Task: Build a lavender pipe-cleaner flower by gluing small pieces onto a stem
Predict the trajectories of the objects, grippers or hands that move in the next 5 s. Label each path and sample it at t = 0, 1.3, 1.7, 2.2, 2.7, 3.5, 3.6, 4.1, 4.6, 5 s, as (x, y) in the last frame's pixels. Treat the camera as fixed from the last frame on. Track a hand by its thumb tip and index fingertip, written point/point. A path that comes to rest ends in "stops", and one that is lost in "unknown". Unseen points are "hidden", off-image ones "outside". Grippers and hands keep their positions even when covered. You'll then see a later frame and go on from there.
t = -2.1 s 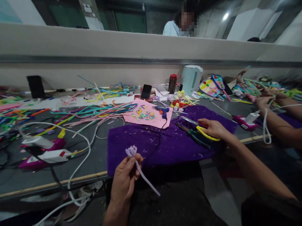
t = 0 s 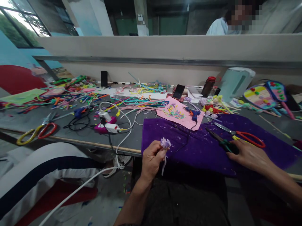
lavender pipe-cleaner flower: (166, 146) (163, 139) (164, 140) (173, 143) (176, 149) (175, 142) (174, 142) (172, 146) (170, 145) (172, 141)
green-handled needle-nose pliers: (224, 143) (202, 152) (204, 145) stops
left hand: (166, 149)/(169, 150) (165, 143)/(167, 141) (169, 146)/(169, 142) (177, 147)/(176, 147) (177, 153)/(177, 154) (177, 150)/(178, 147) (175, 148)/(178, 148) (174, 149)/(174, 149) (172, 148)/(172, 148) (172, 146)/(178, 146)
right hand: (229, 151)/(230, 144) (208, 155)/(204, 151) (210, 145)/(206, 141) (176, 161)/(174, 163) (177, 160)/(174, 163) (178, 158)/(175, 163) (177, 159)/(175, 164) (175, 163)/(175, 168) (174, 162)/(173, 168) (179, 156)/(176, 163)

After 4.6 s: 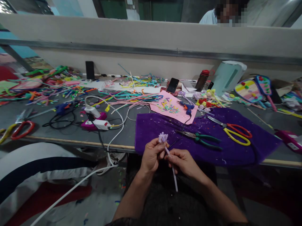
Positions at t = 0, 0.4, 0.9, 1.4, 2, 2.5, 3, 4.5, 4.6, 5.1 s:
lavender pipe-cleaner flower: (164, 141) (166, 136) (164, 139) (161, 136) (158, 135) (166, 135) (169, 128) (166, 138) (167, 139) (158, 145)
green-handled needle-nose pliers: (197, 137) (197, 137) (197, 137) (197, 137) (197, 137) (199, 135) (202, 136) (222, 138) (222, 145) (204, 163)
left hand: (166, 143)/(166, 143) (167, 141)/(172, 141) (166, 141)/(168, 142) (165, 140)/(168, 141) (163, 138)/(164, 138) (168, 140)/(169, 140) (171, 132)/(172, 132) (169, 143)/(171, 143) (169, 143)/(170, 142) (159, 149)/(159, 149)
right hand: (168, 157)/(168, 163) (173, 151)/(170, 157) (171, 153)/(168, 160) (169, 154)/(171, 159) (171, 162)/(171, 168) (206, 141)/(202, 134) (208, 142)/(207, 140) (233, 158)/(219, 149) (231, 163)/(217, 153) (210, 185)/(203, 173)

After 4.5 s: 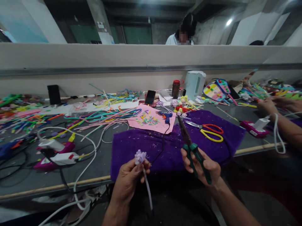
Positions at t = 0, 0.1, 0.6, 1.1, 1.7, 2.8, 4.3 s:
lavender pipe-cleaner flower: (141, 160) (143, 161) (133, 171) (133, 178) (135, 177) (136, 174) (135, 174)
green-handled needle-nose pliers: (190, 148) (192, 154) (181, 178) (174, 190) (174, 188) (172, 189) (168, 190)
left hand: (145, 165)/(148, 164) (144, 165)/(147, 163) (134, 175)/(136, 175) (130, 182)/(133, 188) (131, 182)/(134, 191) (132, 181)/(135, 180) (133, 181)/(136, 183)
right hand: (204, 165)/(193, 158) (204, 170)/(193, 162) (193, 201)/(185, 188) (190, 213)/(179, 198) (191, 208)/(180, 194) (189, 210)/(179, 196) (183, 212)/(175, 200)

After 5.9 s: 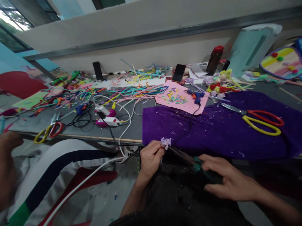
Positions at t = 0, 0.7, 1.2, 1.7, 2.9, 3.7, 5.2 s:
green-handled needle-nose pliers: (196, 165) (200, 165) (195, 165) (193, 165) (190, 168) (193, 169) (195, 168)
left hand: (163, 148)/(166, 152) (161, 146)/(164, 148) (161, 147)/(164, 145) (161, 147)/(163, 143) (159, 146)/(161, 142) (159, 147)/(162, 143) (162, 147)/(164, 143)
right hand: (209, 186)/(203, 176) (213, 187)/(208, 176) (207, 187)/(203, 178) (204, 185)/(201, 178) (200, 190)/(197, 183) (207, 193)/(204, 187) (206, 189)/(201, 179)

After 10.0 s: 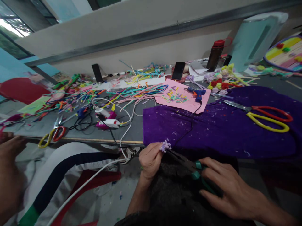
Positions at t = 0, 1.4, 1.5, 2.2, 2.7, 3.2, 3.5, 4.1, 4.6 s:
lavender pipe-cleaner flower: (165, 146) (160, 141) (160, 141) (158, 145) (161, 143) stops
green-handled needle-nose pliers: (196, 171) (202, 171) (202, 170) (200, 171) (196, 173) (193, 170) stops
left hand: (162, 150)/(165, 146) (160, 145)/(162, 143) (161, 145)/(163, 143) (159, 148)/(158, 148) (162, 148)/(161, 148) stops
right hand: (208, 192)/(202, 179) (215, 198)/(214, 190) (216, 199)/(213, 189) (212, 198)/(209, 187) (210, 200)/(203, 186) (206, 196)/(202, 185) (206, 195)/(201, 185) stops

